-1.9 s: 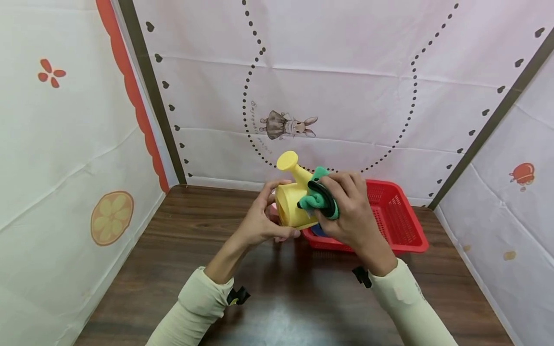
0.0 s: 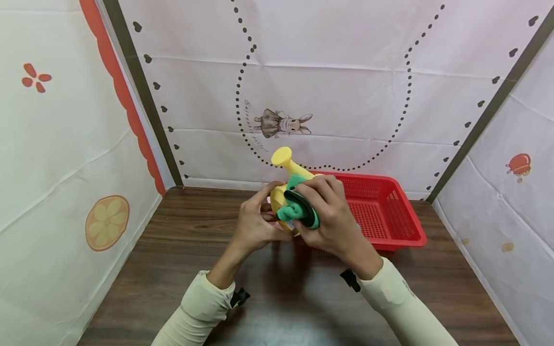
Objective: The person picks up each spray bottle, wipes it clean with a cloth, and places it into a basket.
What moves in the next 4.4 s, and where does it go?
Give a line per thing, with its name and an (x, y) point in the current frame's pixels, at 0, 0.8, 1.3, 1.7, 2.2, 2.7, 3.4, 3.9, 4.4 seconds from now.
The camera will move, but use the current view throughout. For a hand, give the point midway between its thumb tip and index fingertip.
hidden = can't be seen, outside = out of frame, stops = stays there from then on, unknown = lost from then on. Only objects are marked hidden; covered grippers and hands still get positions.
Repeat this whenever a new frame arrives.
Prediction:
yellow watering can: (280, 197) (289, 203) (286, 202) (279, 189) (281, 190) (290, 193) (293, 178) (285, 191) (284, 191)
green and black cloth: (298, 206) (319, 193) (314, 197) (292, 210) (299, 203) (317, 194) (293, 214) (302, 210) (305, 207)
left hand: (279, 206) (273, 205) (274, 204) (274, 202) (270, 202) (270, 197) (267, 187) (259, 188) (256, 186)
right hand: (283, 202) (304, 190) (300, 194) (276, 208) (284, 201) (302, 192) (278, 215) (288, 210) (289, 208)

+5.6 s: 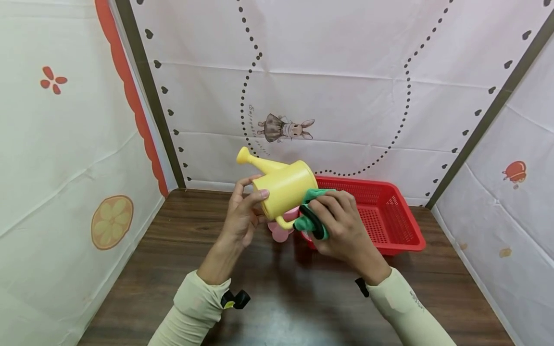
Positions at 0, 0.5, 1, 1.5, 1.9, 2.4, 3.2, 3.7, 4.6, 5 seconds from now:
yellow watering can: (285, 188) (277, 194) (286, 202) (280, 200) (289, 204) (300, 207) (368, 184) (409, 198) (386, 220) (374, 215)
green and black cloth: (312, 216) (345, 201) (312, 203) (324, 198) (314, 209) (326, 200) (422, 195) (467, 202) (444, 204) (435, 202)
left hand: (252, 184) (260, 199) (280, 212) (274, 209) (280, 211) (284, 214) (328, 195) (372, 201) (365, 219) (361, 217)
right hand: (296, 217) (328, 196) (298, 201) (309, 195) (299, 208) (310, 197) (408, 185) (457, 191) (433, 192) (423, 191)

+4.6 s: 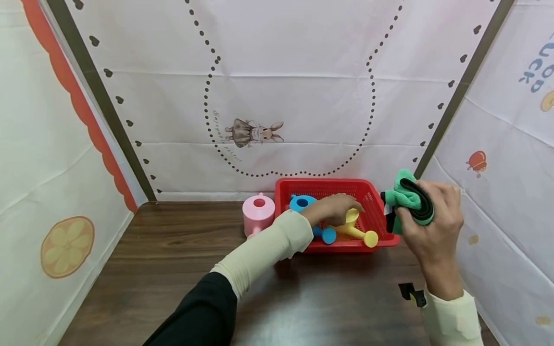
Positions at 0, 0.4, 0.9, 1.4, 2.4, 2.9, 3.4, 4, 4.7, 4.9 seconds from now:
yellow watering can: (349, 223) (325, 219) stops
pink watering can: (258, 212) (258, 212) (258, 212) (259, 217) (257, 224) (258, 222) (264, 210) (265, 187) (268, 214) (267, 209)
green and black cloth: (407, 201) (399, 200) (375, 201) (360, 204) (337, 214) (330, 216) (304, 215) (265, 220) (292, 203) (292, 211)
left hand: (340, 219) (335, 217) (255, 198) (252, 212) (250, 219) (247, 222) (253, 214) (264, 214) (259, 219) (257, 214)
right hand: (396, 190) (387, 189) (364, 191) (346, 197) (323, 209) (318, 211) (290, 212) (250, 219) (279, 201) (277, 209)

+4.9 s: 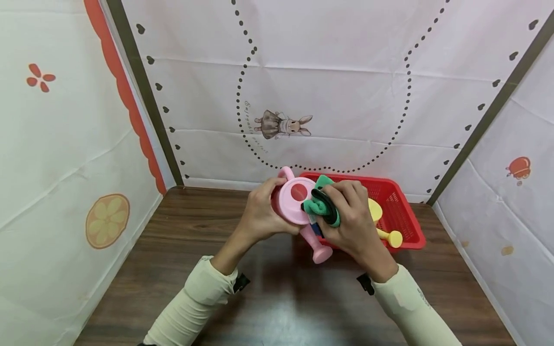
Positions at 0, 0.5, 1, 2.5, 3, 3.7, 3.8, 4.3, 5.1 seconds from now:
pink watering can: (296, 201) (291, 191) (285, 184) (287, 184) (287, 216) (285, 203) (287, 205) (293, 215) (292, 212)
green and black cloth: (321, 205) (297, 212) (293, 204) (292, 208) (292, 199) (335, 183) (333, 185) (319, 197) (316, 191)
left hand: (285, 205) (287, 203) (284, 207) (284, 201) (283, 208) (272, 205) (272, 207) (282, 215) (276, 209)
right hand: (306, 202) (284, 213) (279, 202) (277, 206) (278, 196) (319, 179) (318, 181) (302, 188) (301, 183)

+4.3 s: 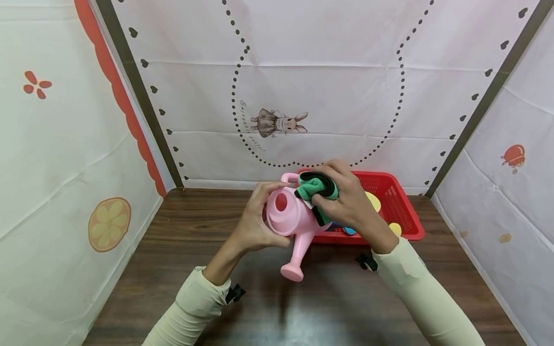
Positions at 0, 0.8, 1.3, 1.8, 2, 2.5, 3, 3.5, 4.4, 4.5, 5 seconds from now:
pink watering can: (291, 211) (290, 208) (293, 203) (285, 210) (284, 210) (288, 205) (283, 212) stops
green and black cloth: (316, 192) (313, 186) (324, 181) (301, 191) (302, 190) (320, 182) (303, 193) (304, 192) (303, 196) (300, 197) (306, 194)
right hand: (299, 184) (297, 179) (308, 174) (285, 184) (287, 183) (305, 174) (288, 186) (289, 186) (288, 189) (285, 191) (292, 189)

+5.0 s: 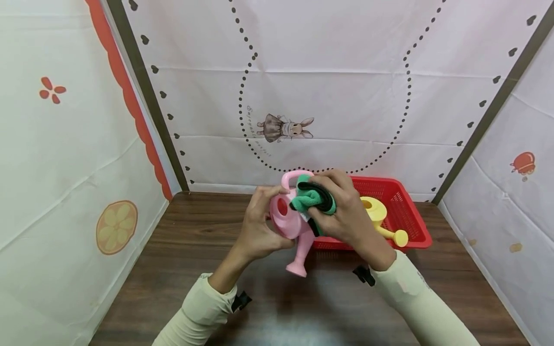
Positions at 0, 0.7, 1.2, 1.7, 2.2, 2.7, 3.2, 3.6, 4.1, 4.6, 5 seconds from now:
pink watering can: (287, 214) (287, 213) (282, 213) (292, 207) (287, 209) (284, 210) (291, 201) (285, 202) (278, 203) (288, 197) (287, 204)
green and black cloth: (313, 199) (312, 198) (302, 205) (327, 188) (314, 198) (307, 201) (330, 186) (313, 196) (299, 204) (330, 187) (314, 199)
left hand: (282, 212) (284, 210) (283, 210) (278, 207) (284, 206) (282, 206) (273, 202) (277, 202) (277, 204) (268, 200) (278, 204)
right hand: (298, 193) (297, 193) (288, 199) (311, 183) (299, 192) (292, 195) (316, 180) (298, 191) (285, 201) (315, 183) (298, 195)

